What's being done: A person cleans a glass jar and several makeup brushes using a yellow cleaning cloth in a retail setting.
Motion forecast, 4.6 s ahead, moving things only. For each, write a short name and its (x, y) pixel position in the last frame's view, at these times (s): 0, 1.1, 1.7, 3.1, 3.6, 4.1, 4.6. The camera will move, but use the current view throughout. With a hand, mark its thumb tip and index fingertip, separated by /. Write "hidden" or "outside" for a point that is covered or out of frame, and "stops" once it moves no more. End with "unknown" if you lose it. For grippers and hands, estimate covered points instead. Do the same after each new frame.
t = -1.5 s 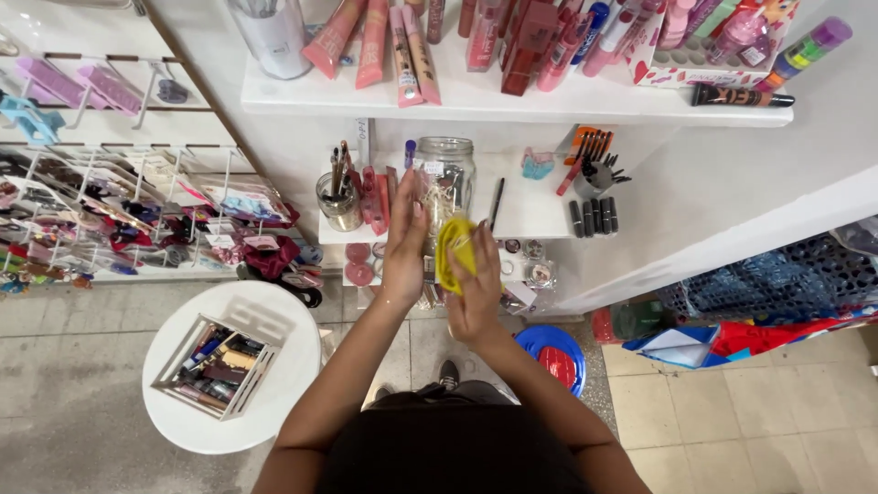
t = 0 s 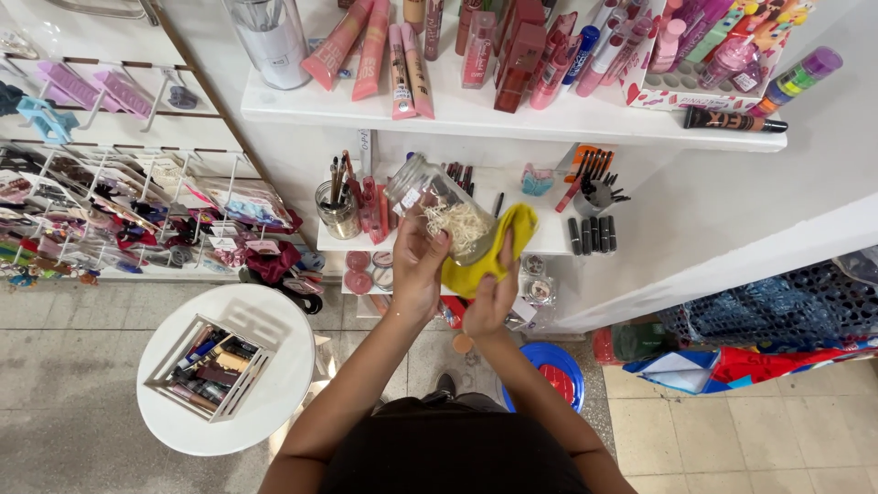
clear glass jar with shredded filler: (442, 209) (450, 213) (439, 197) (456, 192) (455, 248) (453, 253) (462, 253)
yellow cleaning cloth: (494, 257) (477, 294) (480, 307) (466, 262) (503, 242) (501, 239) (508, 243)
left hand: (442, 227)/(430, 202) (469, 244)/(423, 180) (459, 232)/(412, 172) (451, 231)/(451, 193) (428, 228)/(464, 220) (434, 228)/(465, 224) (447, 243)/(472, 213)
right hand: (497, 278)/(509, 236) (520, 235)/(492, 228) (518, 247)/(490, 239) (450, 304)/(441, 268) (496, 269)/(493, 253) (502, 274)/(493, 257) (510, 274)/(505, 242)

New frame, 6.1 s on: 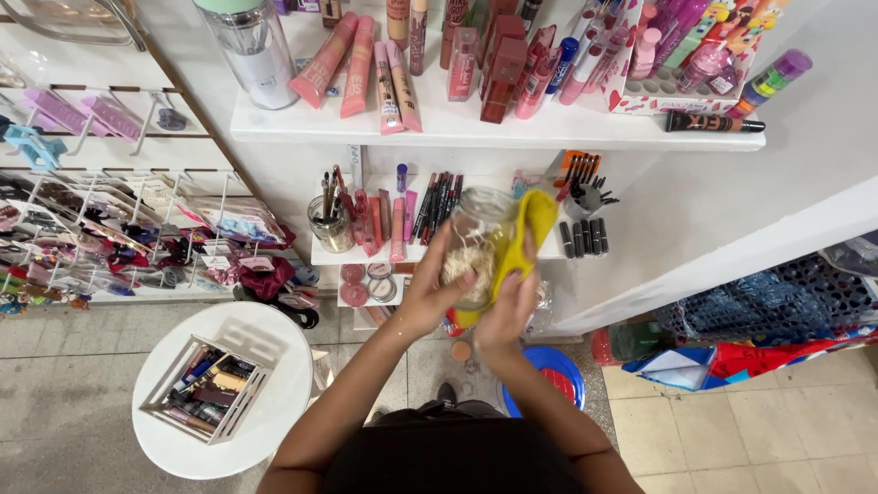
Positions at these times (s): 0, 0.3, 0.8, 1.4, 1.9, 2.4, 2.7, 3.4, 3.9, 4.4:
clear glass jar with shredded filler: (476, 247) (462, 228) (461, 215) (487, 215) (462, 262) (458, 243) (464, 243) (440, 225) stops
yellow cleaning cloth: (517, 252) (472, 279) (467, 257) (481, 244) (510, 250) (452, 329) (458, 343) (478, 286) (494, 281) (502, 271)
left hand: (484, 272)/(468, 211) (427, 229)/(443, 202) (432, 235)/(432, 198) (467, 265)/(456, 219) (432, 252)/(455, 226) (434, 264)/(420, 212) (472, 279)/(410, 196) (440, 228)/(404, 190) (410, 227)/(422, 198) (423, 246)/(409, 219)
right hand: (515, 269)/(525, 230) (463, 311)/(457, 285) (451, 290)/(442, 254) (455, 279)/(450, 247) (513, 290)/(501, 252) (508, 270)/(491, 241) (499, 268)/(473, 254) (459, 310)/(465, 287) (474, 306)/(490, 276) (487, 300)/(495, 262)

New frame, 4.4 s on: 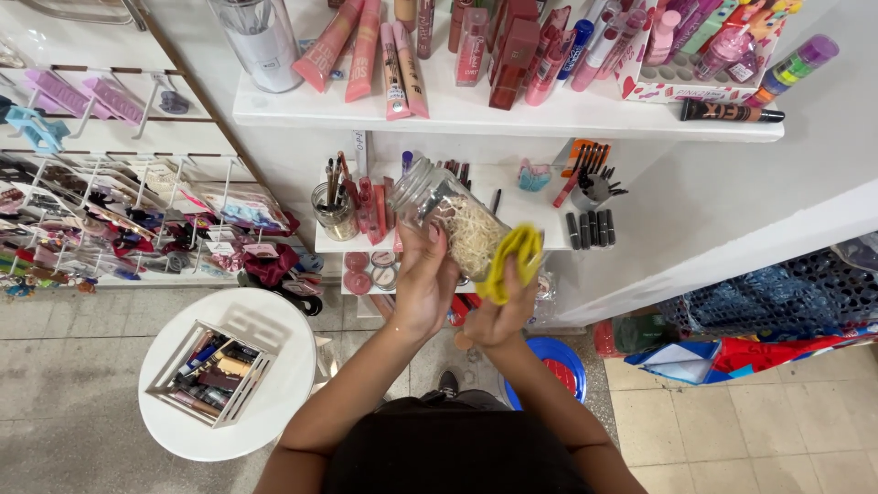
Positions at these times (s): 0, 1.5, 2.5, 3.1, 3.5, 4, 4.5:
clear glass jar with shredded filler: (451, 220) (489, 228) (532, 212) (553, 214) stops
yellow cleaning cloth: (510, 263) (502, 331) (531, 336) (552, 306) (548, 278) (537, 291) (510, 294)
left hand: (429, 237)/(415, 209) (504, 260)/(484, 188) (547, 234)/(532, 176) (562, 232)/(560, 187) (561, 227)/(558, 184) (506, 206)/(493, 193) (496, 210)/(487, 213)
right hand: (494, 293)/(504, 254) (504, 266)/(493, 265) (552, 280)/(533, 278) (588, 277)/(572, 271) (589, 250)/(573, 247) (580, 264)/(566, 260) (549, 263)/(544, 259)

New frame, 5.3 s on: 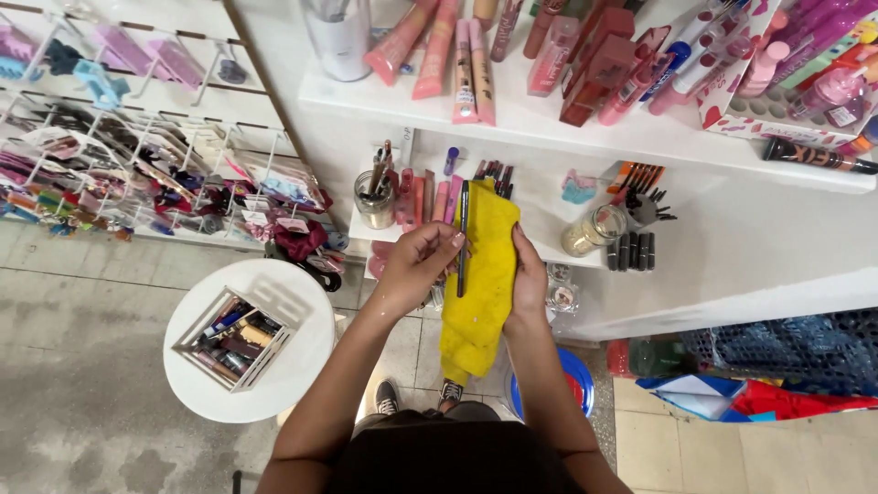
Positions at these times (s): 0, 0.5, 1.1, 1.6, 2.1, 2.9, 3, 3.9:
yellow cleaning cloth: (480, 281) (495, 275) (522, 265) (500, 267) (555, 240) (503, 316) (505, 321) (490, 303)
thin black makeup pencil: (462, 239) (485, 258) (508, 249) (499, 243) (497, 261) (526, 242) (527, 246) (523, 230)
left hand: (459, 237)/(464, 243) (486, 247)/(495, 243) (494, 247)/(507, 248) (495, 239)/(507, 236) (500, 256)/(509, 248) (519, 261)/(529, 242) (519, 260)/(527, 244) (510, 235)/(531, 214)
right hand: (511, 228)/(488, 218) (503, 264)/(498, 223) (519, 283)/(504, 264) (496, 292)/(487, 265) (553, 266)/(548, 232) (537, 262)/(514, 242) (537, 266)/(513, 249) (538, 252)/(515, 229)

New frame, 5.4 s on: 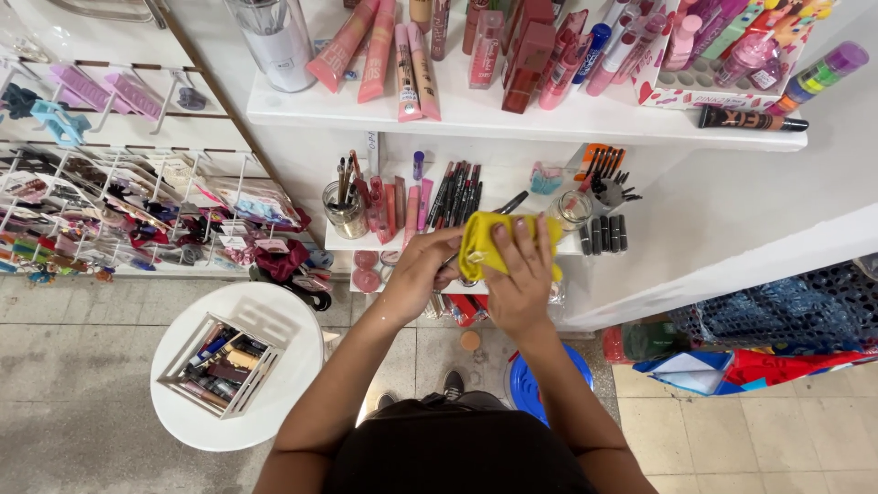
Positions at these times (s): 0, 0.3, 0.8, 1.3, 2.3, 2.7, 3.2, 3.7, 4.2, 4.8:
yellow cleaning cloth: (494, 244) (487, 235) (473, 250) (464, 254) (467, 207) (480, 203) (485, 219) (484, 217) (480, 223) (499, 288)
thin black makeup pencil: (497, 214) (489, 204) (469, 219) (451, 193) (430, 189) (430, 199) (429, 207) (442, 215) (435, 207) (454, 222)
left hand: (455, 249)/(486, 250) (452, 237)/(480, 224) (465, 225)/(465, 208) (449, 212)/(448, 190) (415, 181)/(422, 166) (421, 195)/(416, 193) (423, 202)/(416, 204) (438, 213)/(435, 204) (426, 205)/(428, 184) (442, 217)/(450, 205)
right hand: (488, 263)/(473, 247) (480, 253)/(464, 236) (495, 238)/(490, 199) (474, 243)/(468, 207) (471, 242)/(465, 203) (487, 239)/(477, 202) (480, 242)/(460, 209) (493, 247)/(480, 211) (484, 258)/(477, 221) (502, 251)/(508, 222)

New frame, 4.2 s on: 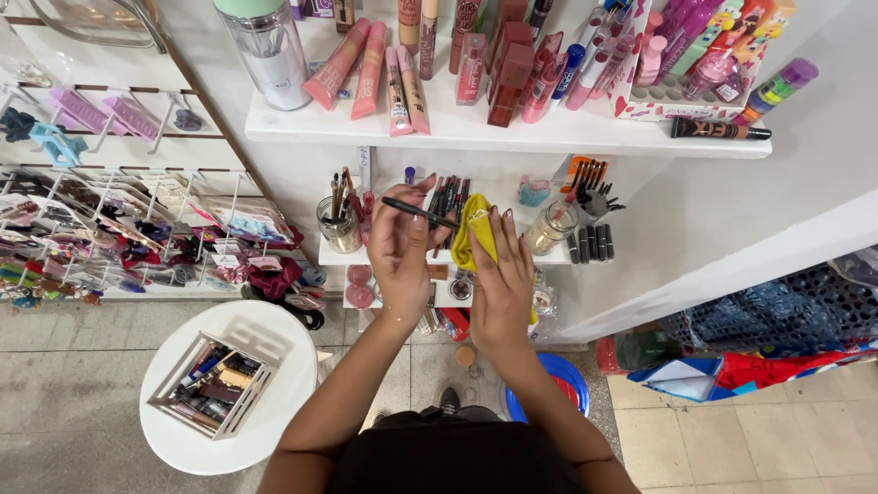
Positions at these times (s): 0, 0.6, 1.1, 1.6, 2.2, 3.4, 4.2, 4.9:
yellow cleaning cloth: (473, 232) (493, 296) (537, 286) (503, 299) (521, 282) (533, 251) (522, 308) (520, 324)
thin black makeup pencil: (429, 217) (448, 231) (487, 245) (509, 236) (503, 236) (485, 251) (476, 249) (472, 257)
left hand: (421, 215)/(423, 195) (437, 226)/(444, 215) (461, 268)/(463, 251) (466, 268)/(478, 245) (456, 268)/(467, 247) (443, 274)/(455, 259) (436, 251)/(452, 243) (428, 263)/(443, 248)
right hand: (478, 265)/(470, 229) (494, 260)/(500, 231) (554, 237)/(564, 213) (532, 247)/(522, 233) (573, 242)/(551, 216) (537, 278)/(529, 255) (534, 259)/(525, 237) (528, 277)/(509, 248)

